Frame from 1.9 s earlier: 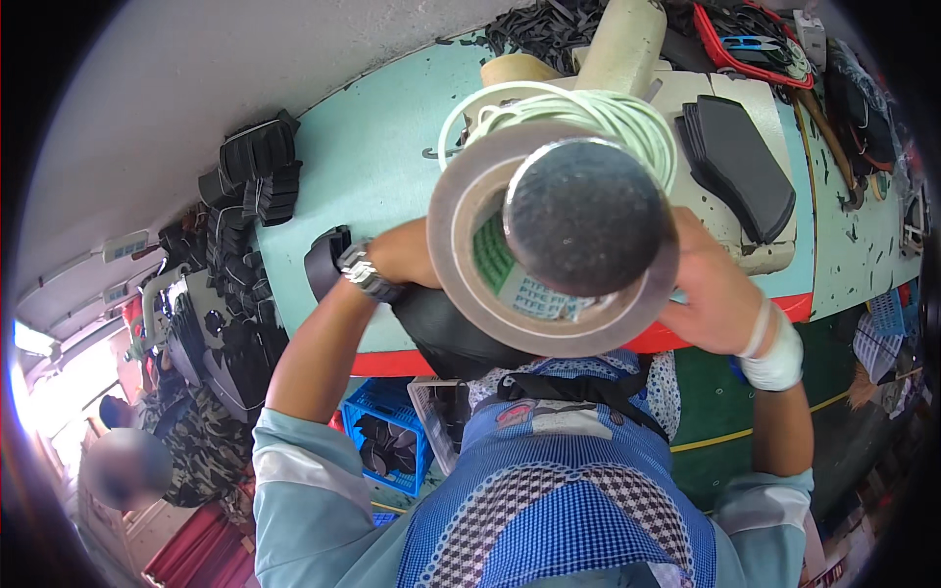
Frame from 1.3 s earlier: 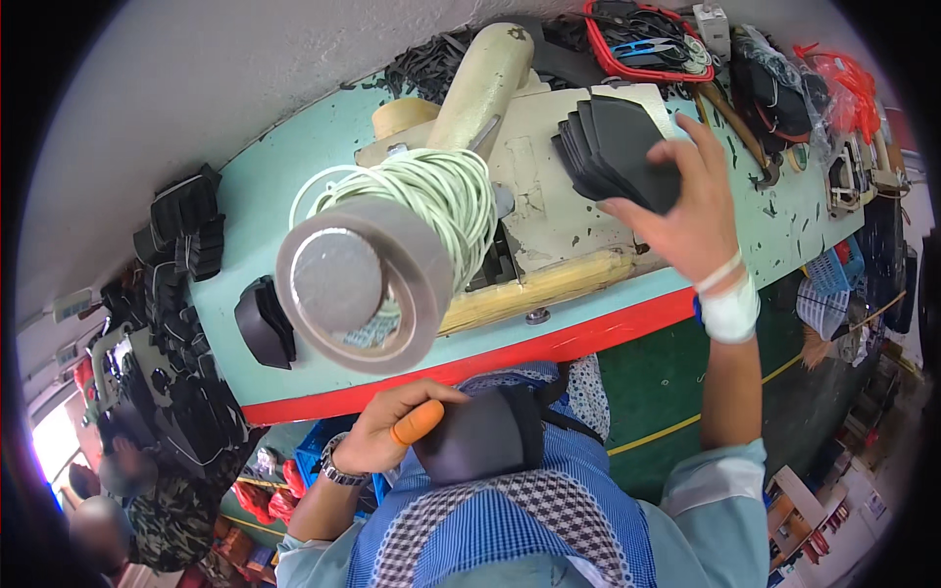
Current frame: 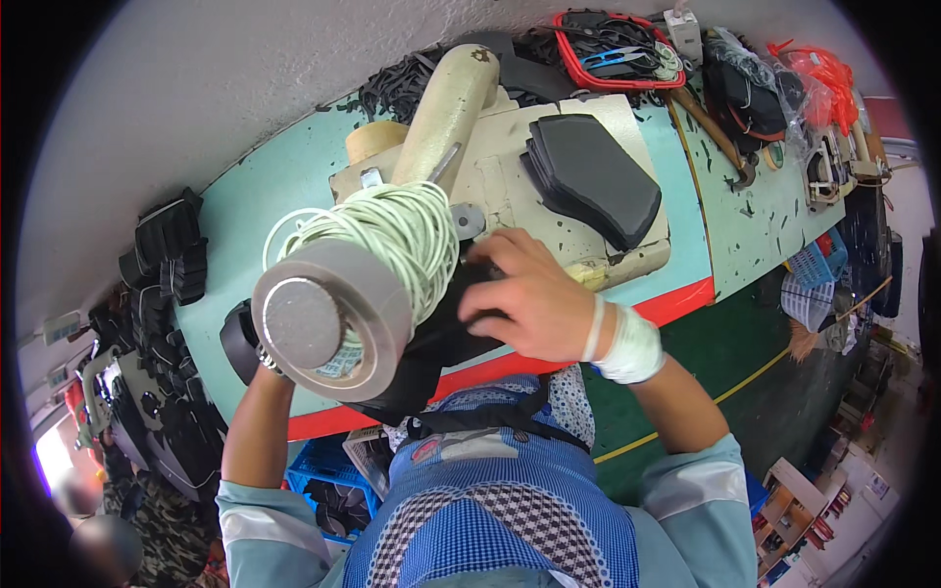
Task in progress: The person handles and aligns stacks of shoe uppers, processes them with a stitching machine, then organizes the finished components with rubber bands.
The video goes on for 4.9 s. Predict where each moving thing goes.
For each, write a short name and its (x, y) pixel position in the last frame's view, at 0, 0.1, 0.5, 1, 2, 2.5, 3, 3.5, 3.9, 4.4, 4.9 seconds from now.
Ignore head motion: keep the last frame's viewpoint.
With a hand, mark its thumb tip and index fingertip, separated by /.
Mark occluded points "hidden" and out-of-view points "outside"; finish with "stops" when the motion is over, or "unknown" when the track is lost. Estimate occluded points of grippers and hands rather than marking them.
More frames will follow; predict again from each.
stack of dark gray shoe upper pieces: (593, 176) (593, 176) (593, 176) (593, 176) (593, 176) (593, 176) (586, 150) (636, 218) (668, 248) stops
thick stack of black shoe upper pieces: (240, 338) (240, 338) (240, 338) (240, 338) (240, 338) (240, 338) (240, 338) (240, 338) (240, 338) (321, 351) (312, 360)
thin bunch of black shoe upper pieces: (419, 360) (416, 362) (419, 362) (425, 342) (514, 308) hidden hidden hidden hidden hidden hidden
left hand: (343, 321)/(346, 304) (339, 327)/(342, 310) (362, 337)/(365, 321) (330, 309)/(329, 289) (385, 334)/(377, 272) (511, 402)/(513, 385) (605, 202)/(598, 181) (445, 382)/(449, 374) (253, 388)/(246, 381) (322, 386)/(315, 328) (283, 362)/(281, 328)
right hand: (485, 325)/(474, 307) (483, 322)/(477, 304) (498, 318)/(482, 299) (483, 285)/(480, 266) (491, 317)/(483, 305) (647, 216)/(660, 208) (610, 143)/(609, 137) (633, 226)/(631, 224) (694, 247)/(711, 230) (331, 401)/(335, 341) (348, 364)/(307, 311)

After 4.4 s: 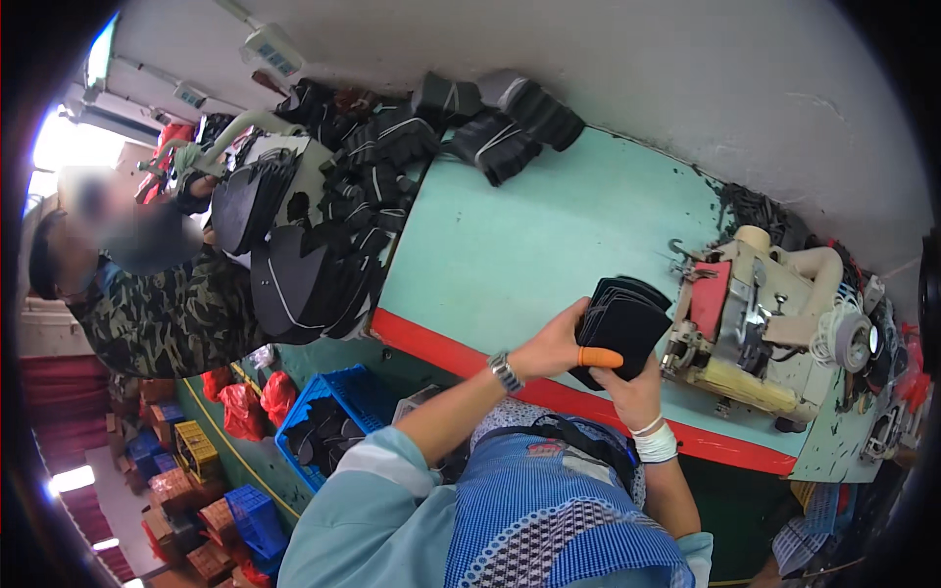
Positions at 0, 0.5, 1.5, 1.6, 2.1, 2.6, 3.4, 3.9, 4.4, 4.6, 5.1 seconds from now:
thick stack of black shoe upper pieces: (622, 329) (556, 325) (589, 394) (606, 402) (679, 413) (662, 386) (683, 392) (684, 389) (684, 388) (685, 387) (691, 396)
left hand: (610, 355)/(607, 306) (533, 303)/(541, 276) (572, 390)/(632, 326) (598, 397)/(651, 348) (693, 401)/(692, 370) (679, 354)/(668, 357) (695, 358)/(687, 358) (691, 357)/(680, 355) (691, 351)/(680, 342) (689, 352)/(681, 343) (689, 358)/(684, 347)
right hand: (589, 372)/(618, 329) (569, 351)/(590, 286) (623, 414)/(581, 381) (634, 420)/(597, 390) (699, 439)/(692, 407) (702, 411)/(682, 407) (714, 415)/(699, 405) (712, 416)/(703, 406) (714, 416)/(706, 407) stops

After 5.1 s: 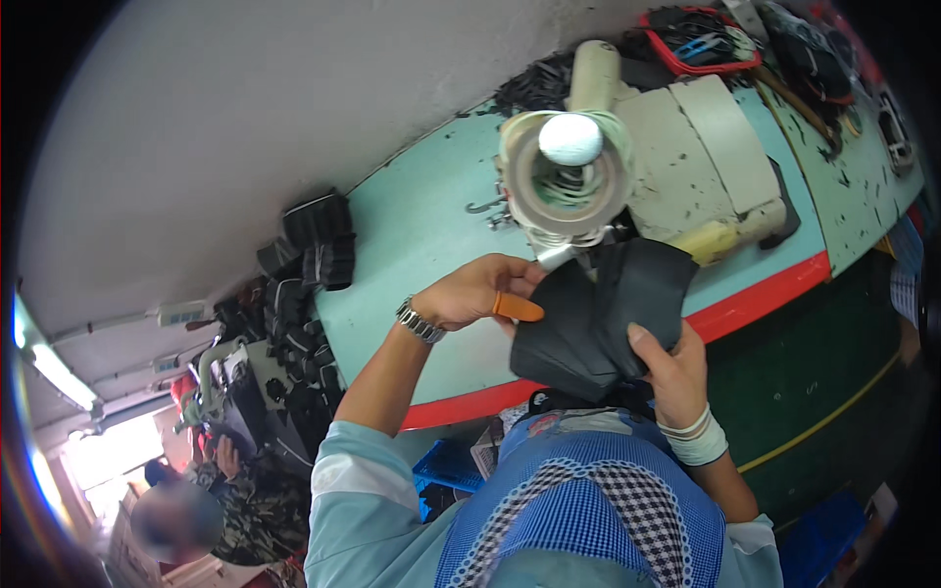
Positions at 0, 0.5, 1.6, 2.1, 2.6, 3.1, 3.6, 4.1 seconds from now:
thick stack of black shoe upper pieces: (600, 322) (610, 316) (615, 315) (610, 319) (618, 314) (625, 310) (636, 310) (653, 307)
left hand: (547, 302)/(550, 288) (549, 291)/(548, 291) (566, 283)/(568, 300) (543, 309)/(520, 316) (558, 294)/(558, 299) (553, 293)/(557, 295) (557, 287)/(559, 302) (575, 268)/(576, 289)
right hand: (632, 330)/(627, 317) (638, 329)/(640, 309) (657, 328)/(667, 290) (645, 329)/(663, 292) (648, 334)/(669, 297) (648, 333)/(676, 293) (649, 336)/(676, 297) (641, 343)/(656, 305)

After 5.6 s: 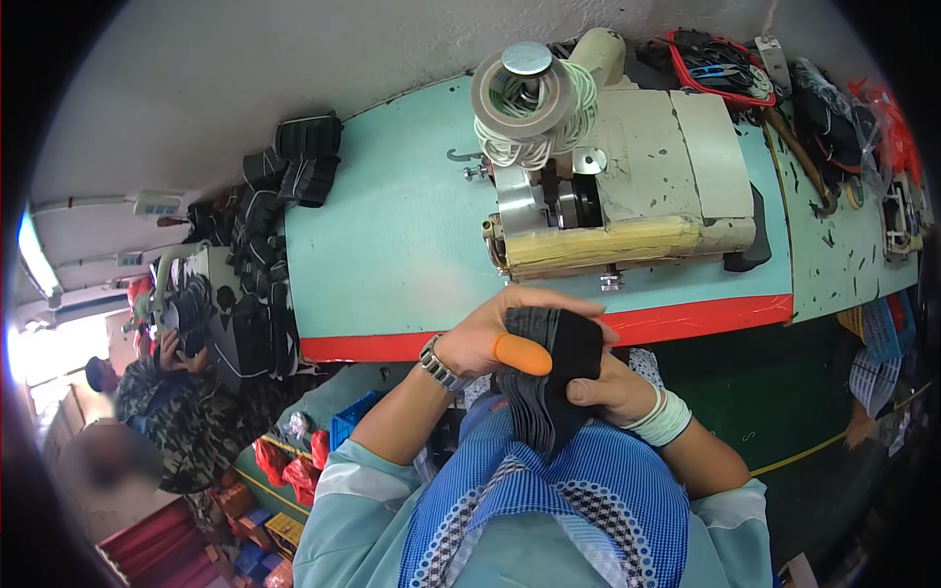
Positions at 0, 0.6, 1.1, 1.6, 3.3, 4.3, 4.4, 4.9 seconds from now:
thick stack of black shoe upper pieces: (551, 375) (541, 297) (546, 290) (554, 292) (570, 283) (559, 283) stops
left hand: (536, 347)/(587, 300) (512, 265)/(526, 264) (513, 241)/(528, 253) (511, 240)/(524, 258) (525, 246)/(535, 260) (507, 243)/(516, 253) (513, 242)/(519, 252) (497, 237)/(511, 259)
right hand: (565, 393)/(523, 354) (585, 300)/(574, 300) (592, 290)/(582, 291) (604, 286)/(591, 284) (624, 279)/(617, 268) (608, 273)/(605, 259) (617, 274)/(613, 259) (612, 271)/(615, 252)

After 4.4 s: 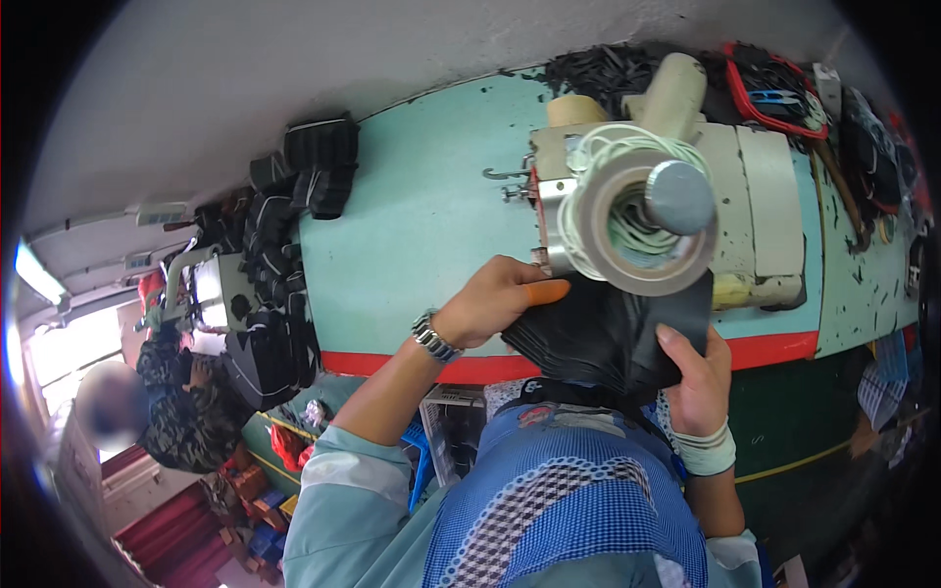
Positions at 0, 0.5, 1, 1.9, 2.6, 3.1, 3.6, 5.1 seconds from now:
thick stack of black shoe upper pieces: (610, 335) (604, 338) (618, 338) (620, 329) (631, 321) (655, 354) (650, 400) (493, 364)
left hand: (555, 284)/(559, 290) (540, 281)/(552, 301) (553, 287)/(558, 311) (534, 284)/(541, 305) (548, 280)/(558, 290) (648, 419)/(647, 325) (623, 405)/(628, 374) (514, 316)/(541, 249)
right hand: (663, 333)/(658, 312) (658, 330)/(662, 305) (669, 336)/(671, 310) (663, 339)/(665, 312) (666, 333)/(665, 307) (674, 413)/(689, 329) (690, 386)/(678, 338) (663, 320)/(660, 308)

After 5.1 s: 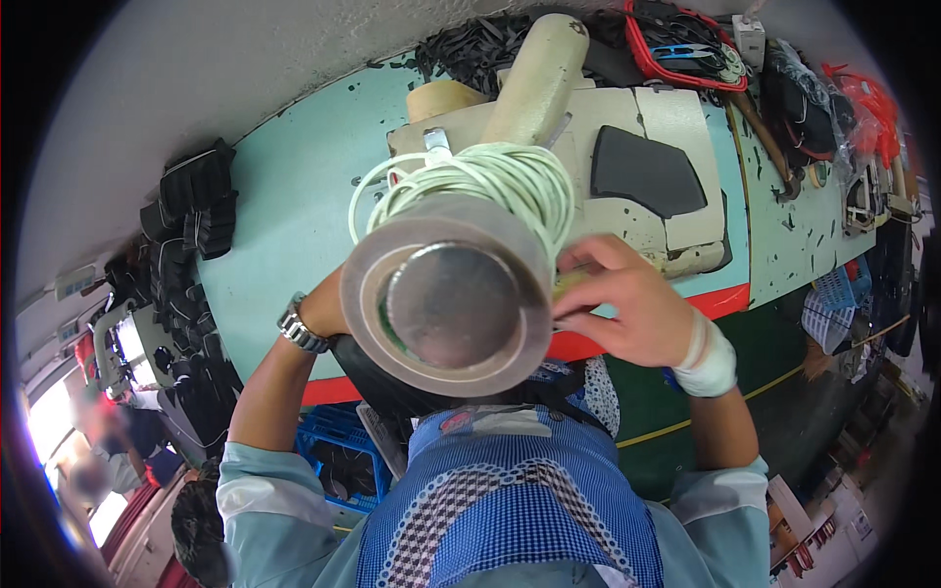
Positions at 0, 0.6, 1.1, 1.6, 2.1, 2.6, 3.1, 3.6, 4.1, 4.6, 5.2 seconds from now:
thick stack of black shoe upper pieces: (394, 385) (391, 389) (456, 398) (528, 405) (426, 359) (412, 357) (400, 359) (410, 371) (404, 373) (411, 370) (530, 307)
single black shoe upper piece: hidden (589, 288) (568, 272) (655, 174) stops
left hand: (405, 332)/(423, 254) (424, 326)/(440, 251) (403, 327)/(407, 282) (481, 425)/(490, 389) (425, 303)/(439, 288) (424, 295)/(441, 284) (432, 290)/(445, 274) (438, 294)/(449, 271) (443, 303)/(451, 274) (448, 292)/(464, 251) (411, 283)/(414, 272)
right hand: (563, 313)/(559, 301) (558, 295)/(548, 273) (591, 273)/(582, 242) (552, 402)/(532, 370) (571, 343)/(572, 297) (595, 296)/(589, 281) (593, 305)/(585, 286) (565, 299)/(558, 278) (562, 294)/(557, 268) (569, 297)/(562, 269) (567, 256)/(567, 232)

